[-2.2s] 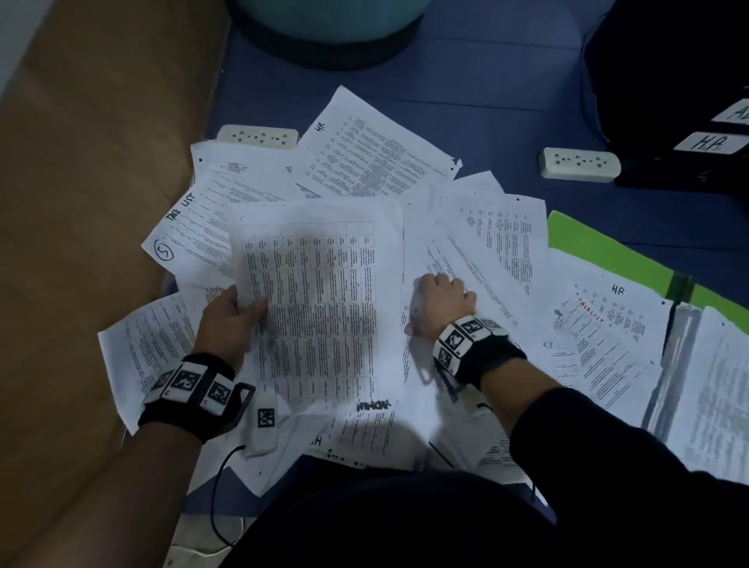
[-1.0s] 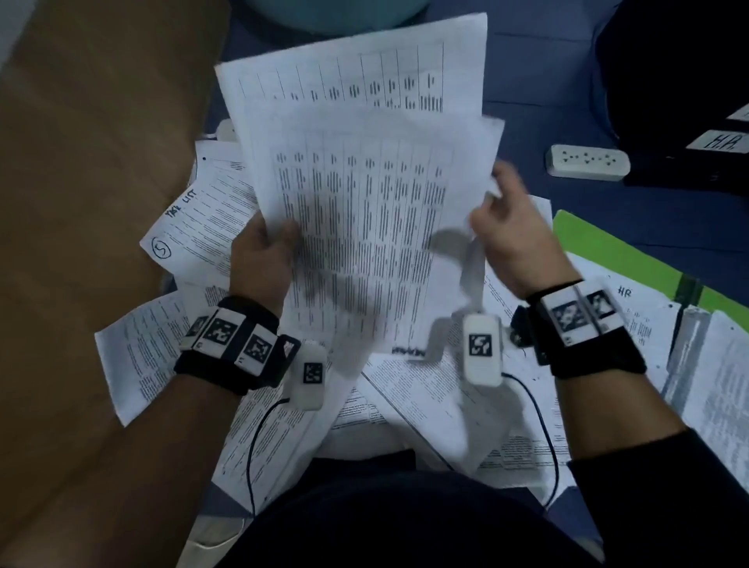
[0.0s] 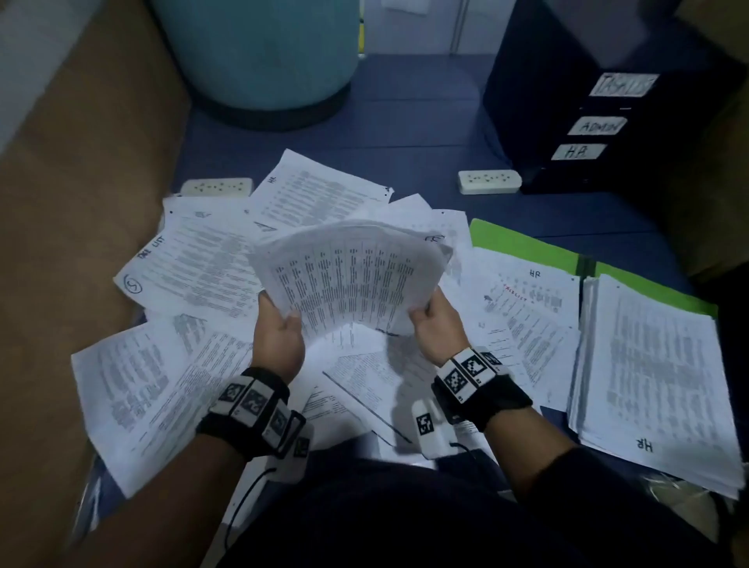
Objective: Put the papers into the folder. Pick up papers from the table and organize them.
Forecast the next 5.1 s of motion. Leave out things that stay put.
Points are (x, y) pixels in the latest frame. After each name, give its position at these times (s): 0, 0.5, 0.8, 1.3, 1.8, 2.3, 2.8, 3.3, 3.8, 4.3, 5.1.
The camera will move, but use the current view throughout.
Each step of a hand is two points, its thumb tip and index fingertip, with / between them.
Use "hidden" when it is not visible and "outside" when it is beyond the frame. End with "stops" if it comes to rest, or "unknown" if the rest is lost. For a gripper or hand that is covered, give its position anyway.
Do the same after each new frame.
stack of printed table sheets: (351, 279) (576, 321) (646, 367) stops
paper stack marked ADMIN: hidden (325, 284) (325, 284) (325, 284) (325, 284) (325, 284) (298, 280) (261, 319) (256, 315) (225, 280) (315, 287)
left hand: (295, 307)/(290, 284) (532, 319)/(540, 296) (621, 360)/(605, 318) (561, 322)/(555, 299) (357, 324)/(352, 305) (318, 318)/(318, 299) (249, 287)/(242, 274) (206, 308)/(203, 301) (196, 302)/(196, 317) (168, 273)/(164, 275) (226, 279)/(189, 240)
right hand: (413, 303)/(412, 289) (667, 345)/(661, 334) (741, 386)/(741, 375) (676, 341)/(677, 334) (423, 349)/(438, 325) (521, 284)/(518, 293) (368, 269)/(372, 283) (369, 295)/(381, 292) (352, 312)/(362, 302) (407, 257)/(405, 255) (365, 283)/(370, 279)

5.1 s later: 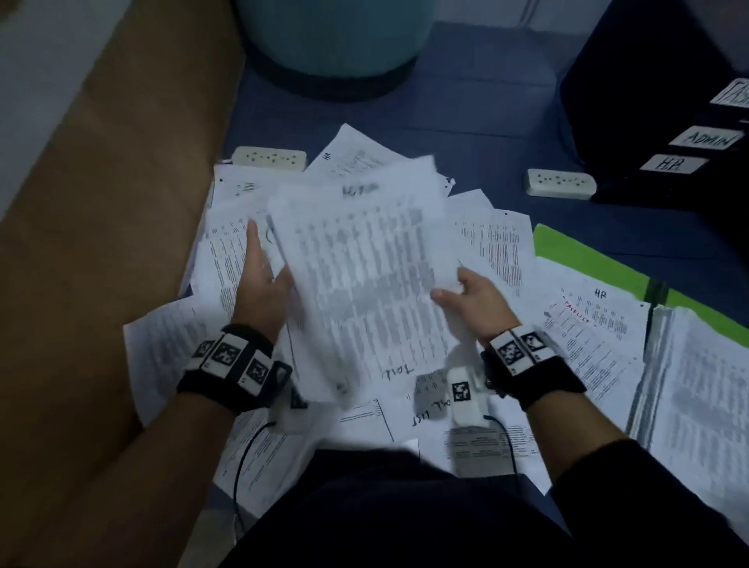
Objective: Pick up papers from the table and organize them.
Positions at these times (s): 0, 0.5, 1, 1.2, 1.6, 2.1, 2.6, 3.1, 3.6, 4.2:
paper stack marked ADMIN: (369, 281) (350, 352) (392, 321) (404, 291) (404, 317) (366, 347) (329, 326) (354, 302) (333, 337) (351, 328)
left hand: (284, 267)/(251, 221) (294, 327)/(299, 319) (303, 283)/(350, 297) (329, 287)/(344, 291) (326, 328)/(321, 298) (332, 343)/(321, 320) (301, 318)/(286, 306) (310, 304)/(315, 299) (299, 328)/(300, 313) (310, 322)/(315, 305)
right hand: (430, 289)/(435, 285) (383, 336)/(389, 338) (430, 315)/(431, 310) (456, 308)/(455, 308) (467, 320)/(467, 321) (419, 331)/(421, 329) (482, 326)/(479, 320) (498, 296)/(494, 293) (444, 344)/(477, 320) (491, 330)/(488, 325)

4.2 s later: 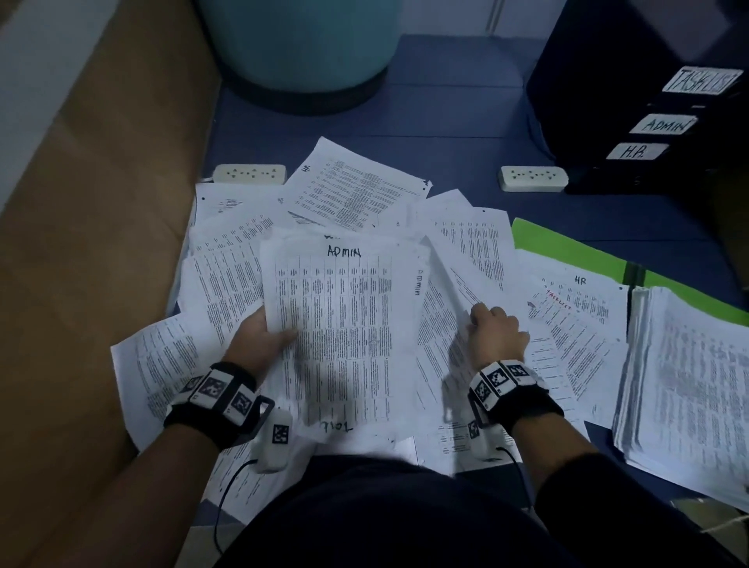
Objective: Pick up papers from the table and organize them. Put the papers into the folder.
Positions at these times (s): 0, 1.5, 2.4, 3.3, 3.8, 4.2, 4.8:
paper stack marked ADMIN: (342, 334) (426, 294) (587, 323) (690, 386) stops
paper stack marked TASK LIST: (242, 390) (242, 390) (242, 390) (242, 390) (242, 390) (283, 382) (357, 326)
left hand: (297, 328)/(301, 311) (376, 314)/(378, 292) (553, 325)/(559, 327) (485, 330)/(479, 311) (238, 398)/(218, 378) (253, 366)/(220, 331) (315, 328)/(317, 323)
right hand: (477, 322)/(474, 318) (505, 306)/(507, 281) (702, 362)/(713, 343) (593, 333)/(592, 325) (333, 366)/(345, 335) (351, 328)/(344, 332) (456, 323)/(461, 321)

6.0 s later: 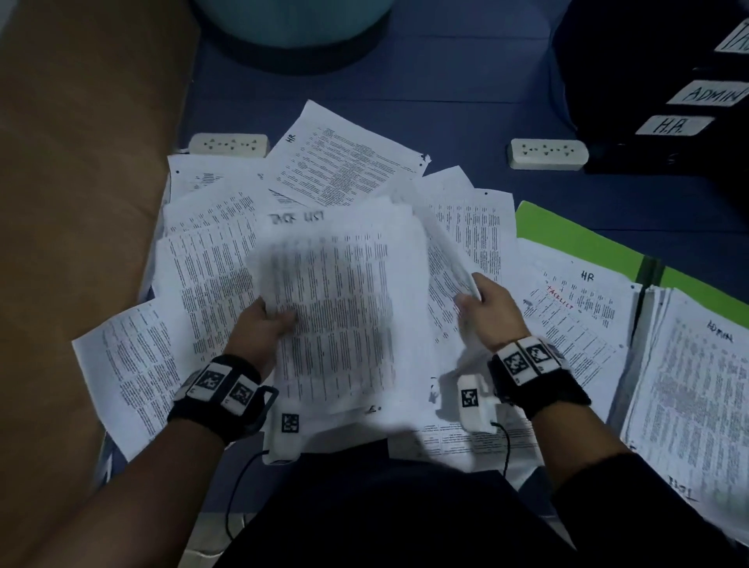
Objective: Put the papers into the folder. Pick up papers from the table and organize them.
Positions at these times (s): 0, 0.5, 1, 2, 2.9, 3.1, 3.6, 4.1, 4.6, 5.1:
paper stack marked TASK LIST: (339, 314) (348, 309) (340, 328) (404, 334) (448, 327) (447, 298) (425, 303) (587, 329) (693, 409) (698, 396)
left hand: (291, 315)/(295, 302) (302, 302)/(294, 284) (303, 314)/(297, 314) (348, 315)/(332, 295) (388, 344)/(371, 295) (369, 314)/(347, 270) (349, 348)/(341, 344) (535, 340)/(542, 348) (668, 402)/(645, 373) (444, 317)/(444, 304)
right hand: (462, 295)/(460, 299) (430, 299)/(428, 298) (455, 315)/(488, 293) (507, 319)/(502, 342) (519, 339)/(538, 322) (531, 327)/(536, 298) (482, 374)/(494, 354) (688, 390)/(691, 380) outside (596, 346)/(601, 335)

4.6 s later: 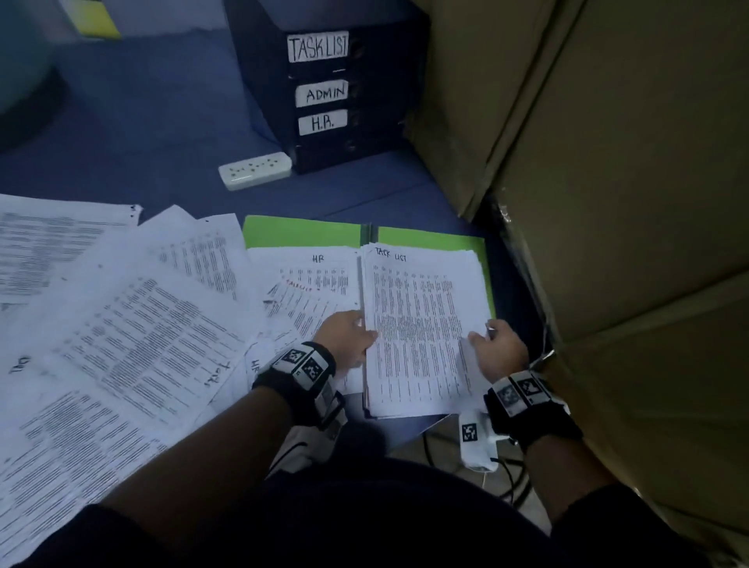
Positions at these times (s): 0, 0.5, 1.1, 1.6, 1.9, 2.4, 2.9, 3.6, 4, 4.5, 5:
paper stack with handwritten Tasks note: (152, 345) (152, 345) (152, 345) (80, 348) (47, 385) (56, 398) (78, 390) (69, 377) (67, 400) (85, 414) (80, 396)
left hand: (374, 334)/(365, 318) (134, 355)/(135, 342) outside (6, 413)/outside outside outside outside outside outside outside outside
right hand: (473, 333)/(485, 325) (300, 316)/(310, 304) (204, 351)/(221, 319) (152, 348)/(152, 351) (111, 357)/(134, 361) (244, 306)/(250, 290) (224, 330)/(248, 308) (222, 313)/(210, 308) (146, 384)/(147, 386) (212, 326)/(241, 293) (223, 320)/(249, 300)

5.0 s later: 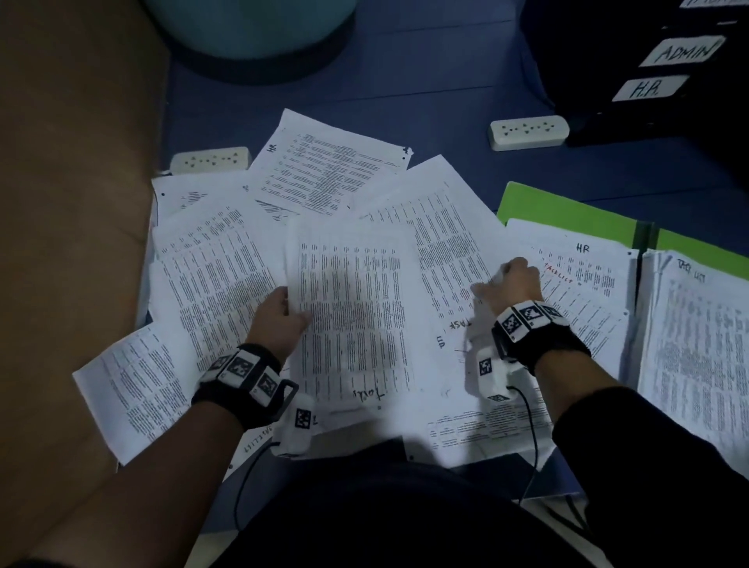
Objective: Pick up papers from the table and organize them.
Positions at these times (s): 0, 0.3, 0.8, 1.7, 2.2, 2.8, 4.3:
paper stack with handwritten Tasks note: (355, 316) (355, 263) (361, 294) (341, 254) (347, 328) (351, 293) (343, 292)
left hand: (312, 311)/(310, 294) (301, 289)/(310, 267) (321, 301)/(317, 286) (289, 277)/(297, 259) (335, 296)/(349, 291) (297, 301)/(307, 285) (292, 295)/(300, 277)
right hand: (479, 286)/(505, 273) (490, 277)/(488, 282) (448, 323)/(437, 315) (515, 268)/(528, 266) (443, 307)/(425, 259) (473, 317)/(470, 295) (568, 208)/(556, 212)

